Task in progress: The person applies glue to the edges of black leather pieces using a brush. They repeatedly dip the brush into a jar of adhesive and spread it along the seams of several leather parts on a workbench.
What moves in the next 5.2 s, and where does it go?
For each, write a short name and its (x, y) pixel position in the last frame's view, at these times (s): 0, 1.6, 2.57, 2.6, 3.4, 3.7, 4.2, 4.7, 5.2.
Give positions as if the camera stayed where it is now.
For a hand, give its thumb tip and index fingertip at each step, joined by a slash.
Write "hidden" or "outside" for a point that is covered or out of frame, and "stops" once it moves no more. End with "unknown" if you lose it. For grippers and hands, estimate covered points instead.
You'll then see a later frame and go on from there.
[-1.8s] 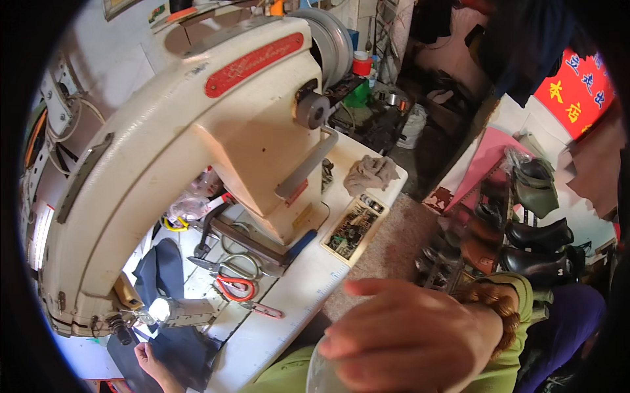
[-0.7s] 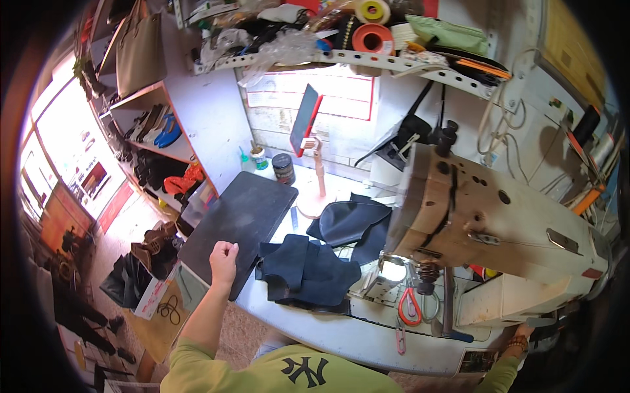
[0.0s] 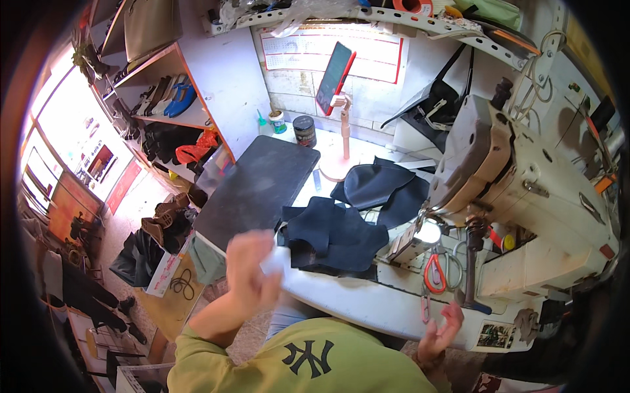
dark jar with black lid: (304, 132) (304, 132) (304, 132) (304, 132) (304, 132) (304, 132) (304, 132) (301, 127) (264, 205)
left hand: (276, 262)/(269, 247) (331, 177)/(332, 162) (344, 129)/(338, 120) (337, 118)/(331, 111) (355, 74)/(358, 56) (357, 74)/(359, 56) (338, 94)/(331, 69) (299, 136)/(304, 111) (257, 218)/(271, 183)
right hand: (433, 322)/(452, 306) (375, 297)/(378, 288) (392, 312)/(398, 304) (392, 312)/(398, 304) (391, 313)/(398, 307) (391, 315)/(397, 308) (391, 313)/(397, 306) (379, 311)/(387, 300) (342, 269)/(332, 249)

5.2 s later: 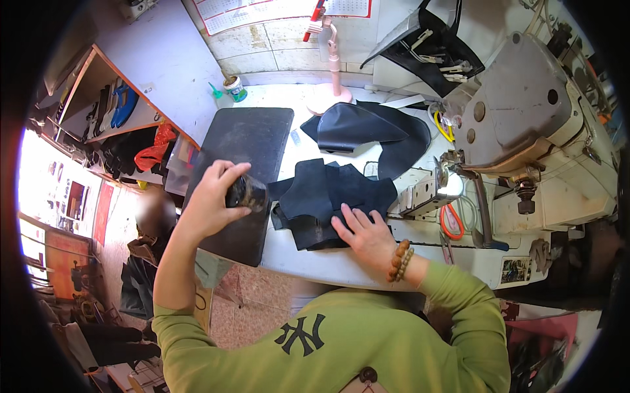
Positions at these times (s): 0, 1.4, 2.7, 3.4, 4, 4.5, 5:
dark jar with black lid: (247, 195) (219, 184) stops
bunch of black leather pieces: (330, 198) (343, 129) (365, 125) stops
black leather boot upper: hidden (355, 169) (339, 198) (335, 203) (334, 203) (333, 199) (336, 190)
pink thread snips: (447, 254) hidden (402, 250) (330, 250) (325, 253) (323, 265) (337, 237)
left hand: (245, 212)/(248, 166) (313, 171)/(325, 172) (296, 218)/(301, 210) (308, 229)/(307, 219) (304, 223)/(301, 224) (301, 217)/(298, 215) (306, 204)/(302, 203)
right hand: (353, 237)/(338, 219) (382, 156)/(381, 136) (409, 256)/(404, 249) (327, 259)/(338, 248) (330, 260)/(343, 252) (325, 266)/(343, 259) (331, 244)/(349, 242)

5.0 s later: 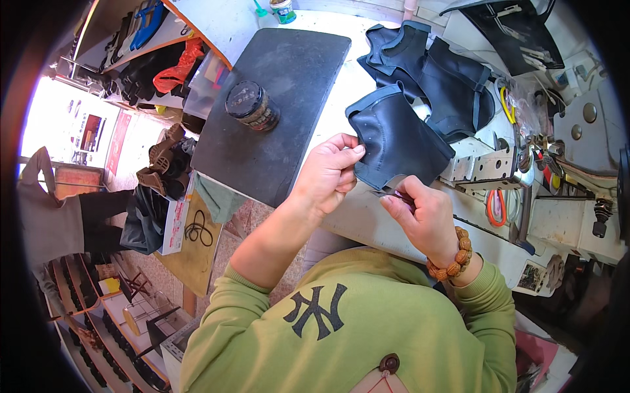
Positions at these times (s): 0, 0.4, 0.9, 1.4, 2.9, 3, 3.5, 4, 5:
black leather boot upper: (398, 138) (394, 136) (389, 130) (404, 129) (422, 131) (420, 130) (416, 129) (401, 151) (391, 166)
pink thread snips: (396, 195) (396, 213) (386, 174) (426, 166) (447, 168) (446, 167) (435, 165) (394, 207) (513, 215)
left hand: (360, 146)/(355, 144) (355, 144)/(349, 143) (255, 185)/(258, 191) (378, 223)/(372, 185) (369, 167)/(342, 132) (344, 221)/(322, 184) (382, 221)/(375, 182) (345, 110)/(345, 96) (304, 147)/(297, 141)
right hand: (383, 201)/(403, 203) (387, 222)/(405, 207) (386, 171)/(384, 163) (412, 165)/(413, 158) (432, 166)/(432, 158) (431, 165)/(431, 158) (422, 165)/(424, 158) (400, 208)/(398, 198) (509, 220)/(523, 207)

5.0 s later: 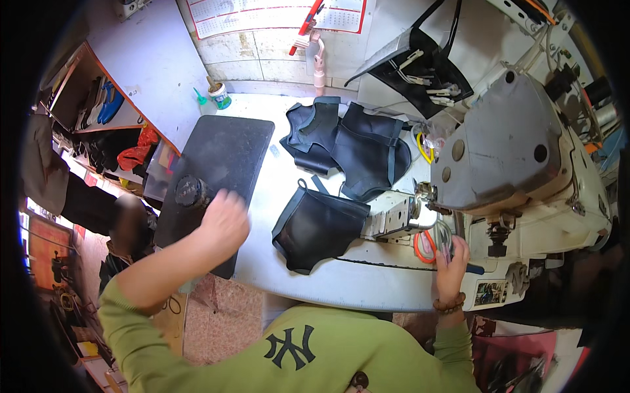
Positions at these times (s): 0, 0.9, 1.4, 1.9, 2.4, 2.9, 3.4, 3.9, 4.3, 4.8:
wooden-handled glue brush: (212, 84) (212, 84) (212, 84) (212, 83) (212, 83) (211, 83) (203, 94) (204, 87) (200, 102) (223, 138)
left hand: (239, 226)/(234, 222) (452, 392)/(453, 385) (210, 178)/(206, 167) (220, 96)/(216, 87) (212, 94)/(205, 81) (208, 74)/(205, 77) (193, 96)/(190, 99) (200, 102)/(195, 101) (200, 105)/(196, 105) (208, 174)/(207, 144)
right hand: (442, 253)/(455, 237) (468, 158)/(466, 159) (426, 244)/(426, 238) (408, 280)/(413, 269) (404, 281)/(409, 270) (401, 279)/(406, 270) (402, 278)/(406, 269) (402, 280)/(407, 270) (402, 280)/(404, 272) (371, 285)/(371, 277)

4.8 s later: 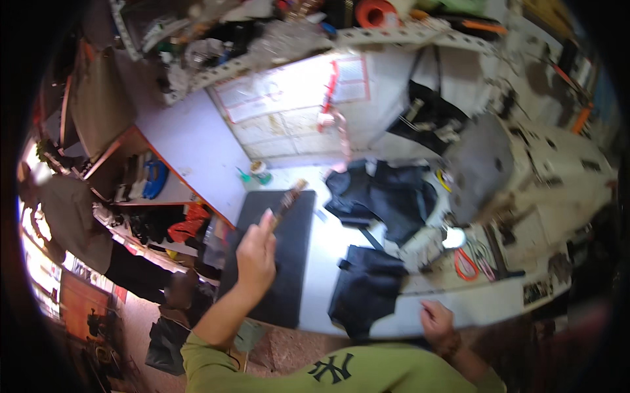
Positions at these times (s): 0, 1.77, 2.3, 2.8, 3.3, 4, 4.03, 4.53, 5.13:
dark jar with black lid: (259, 261) (259, 261) (254, 256) (257, 237) stops
small black leather piece: hidden hidden hidden (361, 184) (339, 259) (346, 294) (345, 294) (338, 297) (332, 306)
wooden-handled glue brush: (282, 208) hidden hidden (381, 160) (357, 192) (361, 244) (360, 243) (354, 251) (366, 268)
left hand: (273, 238)/(270, 214) (200, 314)/(139, 281) (273, 258)/(238, 252) (277, 262)/(243, 253) (309, 269)/(292, 245) (332, 272)/(340, 274) (331, 273)/(339, 275) (334, 277)/(337, 274) (329, 283)/(332, 280)
right hand: (423, 311)/(422, 304) (509, 353)/(505, 354) (401, 256)/(407, 264) (370, 164)/(372, 163) (339, 214)/(330, 225) (355, 266)/(348, 263) (354, 267)/(347, 263) (354, 273)/(349, 269) (401, 279)/(369, 264)

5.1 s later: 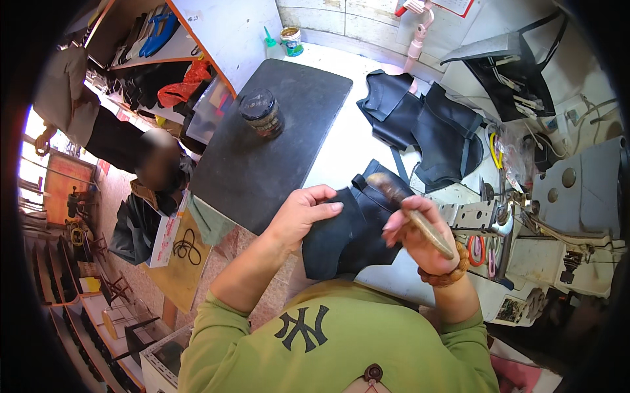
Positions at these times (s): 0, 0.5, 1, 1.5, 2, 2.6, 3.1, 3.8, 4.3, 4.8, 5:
small black leather piece: (333, 236) (329, 248) (327, 255) (346, 264) (359, 276) (369, 274) (368, 271) (373, 262) (377, 254) stops
wooden-handled glue brush: (411, 214) (404, 205) (405, 217) (438, 238) (450, 267) (466, 274) (456, 257) (452, 264) (466, 258) (447, 260) (456, 265)
left hand: (339, 205)/(343, 201) (346, 215)/(352, 211) (344, 226)/(351, 222) (358, 237)/(364, 232) (384, 251)/(393, 248) (391, 245)/(398, 242) (390, 242)/(396, 240) (385, 238)/(395, 230) (384, 234)/(392, 230) (384, 228)/(391, 224) (383, 225)/(391, 222)
right hand: (445, 248)/(407, 205) (417, 190)/(407, 199) (414, 205)/(407, 212) (445, 228)/(435, 232) (461, 274)/(445, 267) (470, 280)/(456, 276) (465, 262)/(451, 259) (453, 269)/(444, 262) (470, 260)/(460, 251) (456, 264)/(444, 260) (461, 268)/(449, 261)

